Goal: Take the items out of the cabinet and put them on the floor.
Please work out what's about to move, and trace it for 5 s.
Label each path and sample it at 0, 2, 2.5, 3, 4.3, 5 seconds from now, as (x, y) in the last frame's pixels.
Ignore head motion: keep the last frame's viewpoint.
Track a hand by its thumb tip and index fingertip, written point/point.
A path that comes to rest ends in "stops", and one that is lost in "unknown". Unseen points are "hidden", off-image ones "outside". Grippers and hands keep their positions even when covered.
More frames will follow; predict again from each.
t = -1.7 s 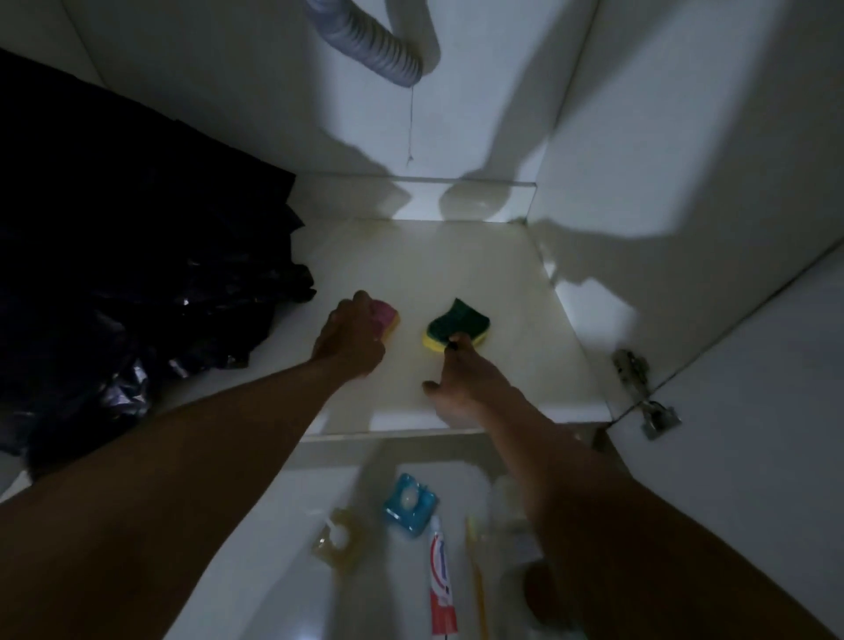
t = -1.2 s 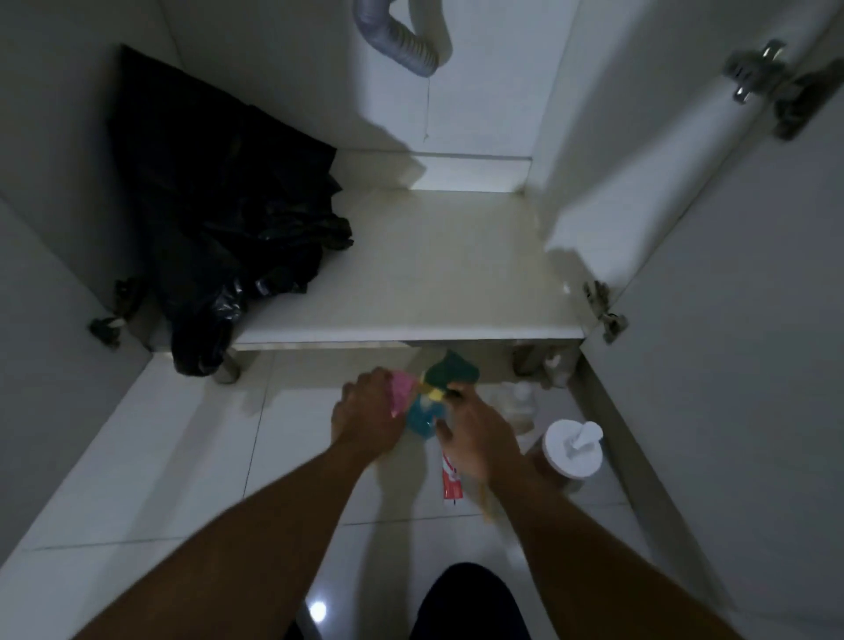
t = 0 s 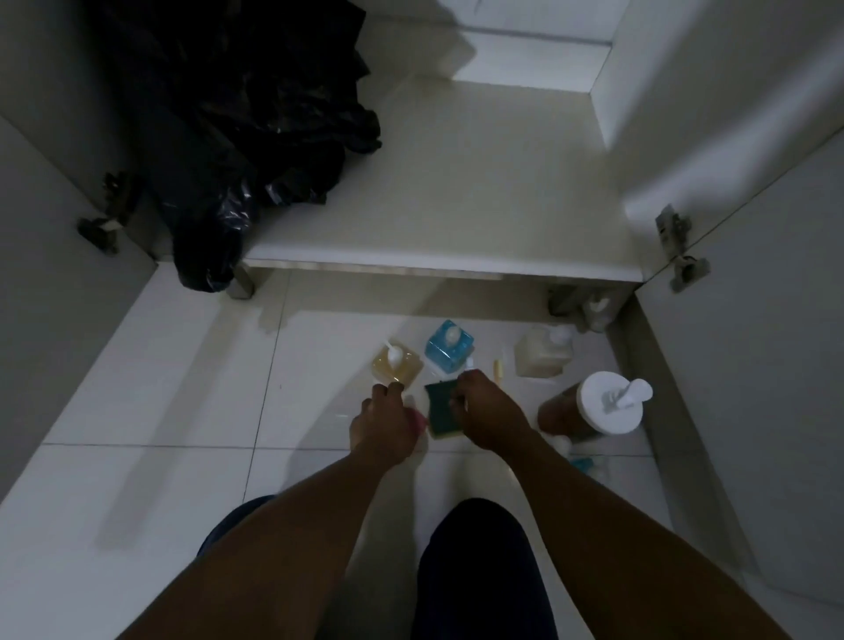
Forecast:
clear plastic container: hidden (411, 129) (455, 158) (471, 388) (474, 498) (472, 515)
left hand: (420, 415)/(400, 383) (375, 138)/(370, 135) (396, 171)/(383, 164) (377, 376)/(385, 389) (433, 508)/(412, 483) (338, 301)/(317, 256)
right hand: (450, 398)/(454, 394) (447, 130)/(450, 106) (514, 168)/(506, 155) (563, 418)/(546, 402) (531, 508)/(531, 500) (491, 300)/(480, 282)

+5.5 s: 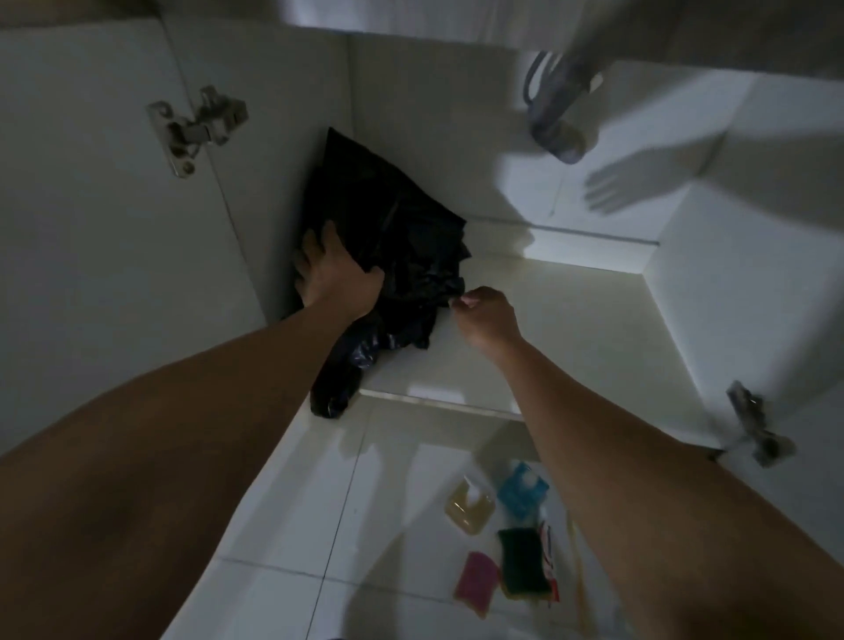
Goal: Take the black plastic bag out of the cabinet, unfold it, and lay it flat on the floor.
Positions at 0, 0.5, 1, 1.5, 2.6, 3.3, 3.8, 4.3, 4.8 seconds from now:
black plastic bag: (382, 257) (381, 261) (389, 246) (395, 256) (347, 404) outside outside outside outside
left hand: (378, 267)/(325, 222) (370, 281)/(339, 273) (385, 223)/(321, 226) (382, 270)/(387, 277) (305, 403)/(332, 416) (308, 627)/(301, 622) (326, 631)/(281, 623) (265, 639)/(243, 629) (294, 619)/(252, 558)
right hand: (454, 297)/(461, 301) (390, 276)/(414, 292) (407, 271)/(425, 291) (413, 237)/(413, 262) (343, 415)/(414, 352) (317, 619)/(365, 542) (382, 621)/(409, 593) outside outside

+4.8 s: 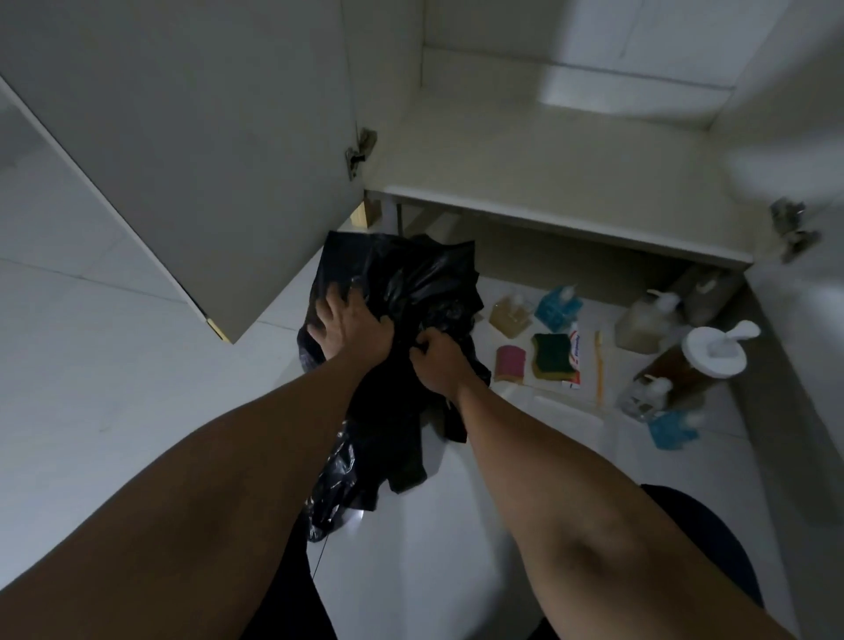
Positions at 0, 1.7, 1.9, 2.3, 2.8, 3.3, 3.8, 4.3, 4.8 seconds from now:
clear plastic container: (567, 420) (569, 415) (562, 419) (566, 423) (554, 433) stops
black plastic bag: (393, 356) (376, 310) stops
red and white toothpaste tube: (575, 354) (575, 354) (575, 354) (575, 354) (575, 354) (575, 355) (598, 340) (575, 357) (558, 408)
yellow toothbrush: (599, 368) (599, 368) (599, 368) (599, 368) (599, 368) (593, 356) (611, 340) (609, 347) (580, 407)
right hand: (414, 346)/(419, 350) (601, 402)/(594, 383) (594, 401)/(587, 389) (603, 426)/(607, 423) (602, 377)/(605, 378) (588, 375)/(593, 364) (604, 349)/(606, 349) (617, 369)/(618, 352) (582, 407)/(583, 406)

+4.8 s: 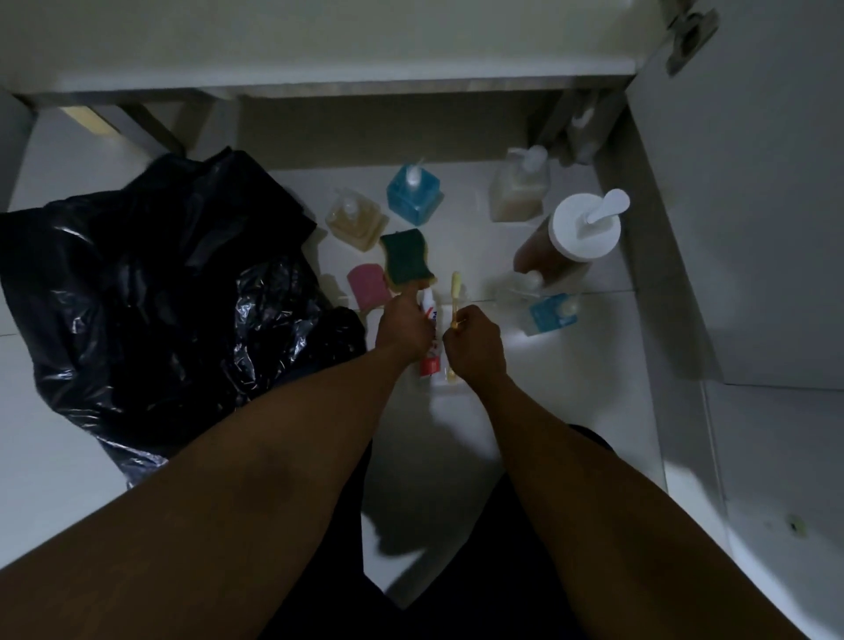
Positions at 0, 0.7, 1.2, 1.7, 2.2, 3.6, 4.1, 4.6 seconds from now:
clear plastic container: (434, 348) (434, 348) (436, 347) (440, 332) (409, 246) hidden hidden hidden
red and white toothpaste tube: (430, 333) (433, 341) (433, 342) (437, 334) (375, 252) hidden hidden hidden
yellow toothbrush: (454, 323) (450, 330) (453, 334) (456, 322) (418, 239) hidden hidden hidden
left hand: (426, 315)/(425, 287) (418, 312)/(425, 301) (414, 324)/(404, 295) (406, 332)/(402, 325) (314, 260)/(292, 285) unknown
right hand: (452, 329)/(455, 324) (450, 332)/(456, 328) (467, 334)/(482, 314) (483, 342)/(484, 335) (480, 285)/(460, 299) unknown

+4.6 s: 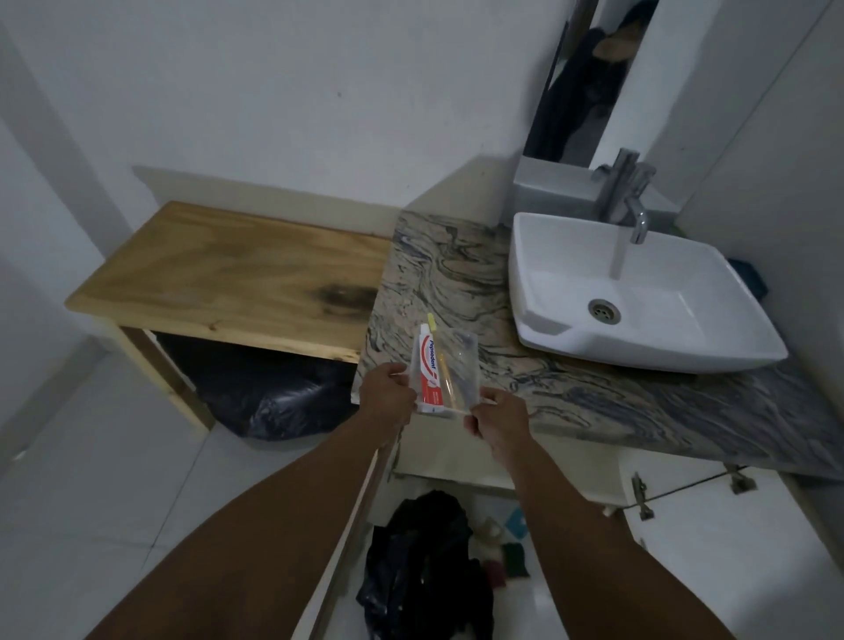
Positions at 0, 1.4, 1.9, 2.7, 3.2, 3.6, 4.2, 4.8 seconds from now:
clear plastic container: (446, 371) (452, 340) (452, 340) hidden hidden hidden hidden hidden
red and white toothpaste tube: (429, 368) (441, 335) (441, 335) hidden hidden hidden hidden hidden
yellow toothbrush: (443, 362) (452, 331) (452, 331) hidden hidden hidden hidden hidden
large amber pump bottle: (609, 583) (609, 583) (609, 583) (609, 583) (609, 583) (609, 583) (612, 581) (648, 582)
left hand: (409, 397)/(402, 372) (492, 408)/(476, 395) (668, 561)/(635, 539) (619, 626)/(603, 607) (646, 612)/(640, 609) (634, 596)/(620, 579) (601, 568)/(597, 557) (635, 567)/(632, 552)
right hand: (472, 407)/(468, 395) (543, 432)/(547, 411) (731, 580)/(721, 549) (658, 632)/(659, 616) (675, 616)/(678, 595) (654, 607)/(658, 592) (602, 590)/(617, 572) (634, 591)/(645, 565)

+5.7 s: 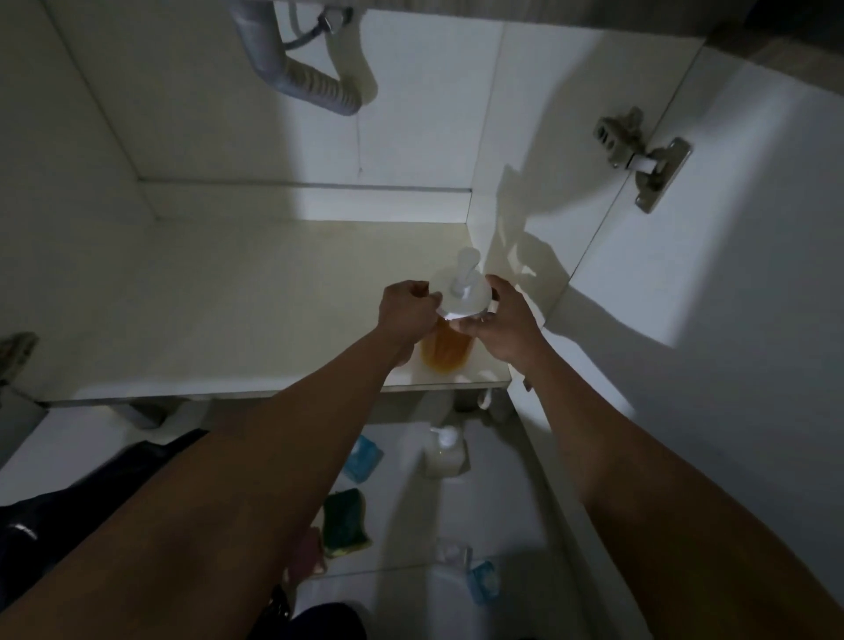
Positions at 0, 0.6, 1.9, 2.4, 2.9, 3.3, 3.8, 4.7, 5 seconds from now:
large amber pump bottle: (455, 318) (453, 321) (458, 210) (457, 205) (461, 211) stops
left hand: (438, 298)/(435, 291) (436, 292)/(432, 302) (450, 234)/(447, 219) (443, 241)/(444, 218) (418, 286)/(416, 254) (420, 342)/(407, 301) (450, 479)/(435, 422) (422, 448)/(430, 413) (426, 469)/(436, 448)
right hand: (443, 324)/(477, 281) (450, 329)/(482, 310) (445, 253)/(450, 240) (456, 249)/(458, 248) (447, 292)/(451, 264) (464, 353)/(463, 312) (500, 490)/(495, 435) (448, 479)/(447, 477) (454, 467)/(453, 466)

